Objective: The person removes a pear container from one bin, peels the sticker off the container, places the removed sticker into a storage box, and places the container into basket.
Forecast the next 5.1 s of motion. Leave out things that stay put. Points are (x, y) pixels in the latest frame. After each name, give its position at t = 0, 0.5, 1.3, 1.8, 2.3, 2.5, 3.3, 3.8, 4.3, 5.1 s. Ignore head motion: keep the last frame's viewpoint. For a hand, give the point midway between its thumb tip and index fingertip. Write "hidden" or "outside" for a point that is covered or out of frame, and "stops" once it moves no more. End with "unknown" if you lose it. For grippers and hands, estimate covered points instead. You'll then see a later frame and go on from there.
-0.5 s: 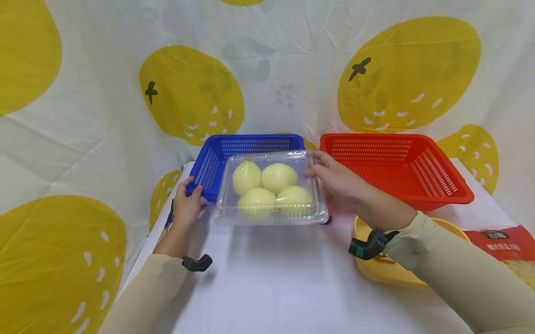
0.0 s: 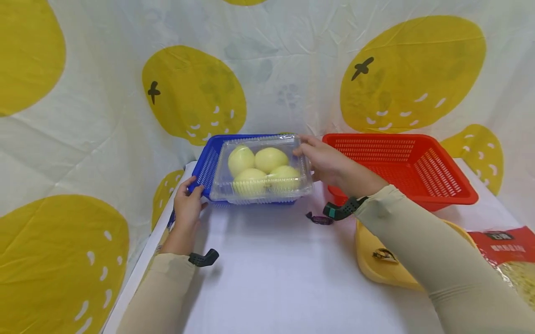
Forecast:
clear plastic container of pears: (262, 170) (256, 161) (253, 163) (250, 165) (245, 163) stops
right hand: (301, 144) (292, 138) (284, 144) (280, 145) (275, 145) (274, 144) (275, 147) (276, 149) (280, 143) unknown

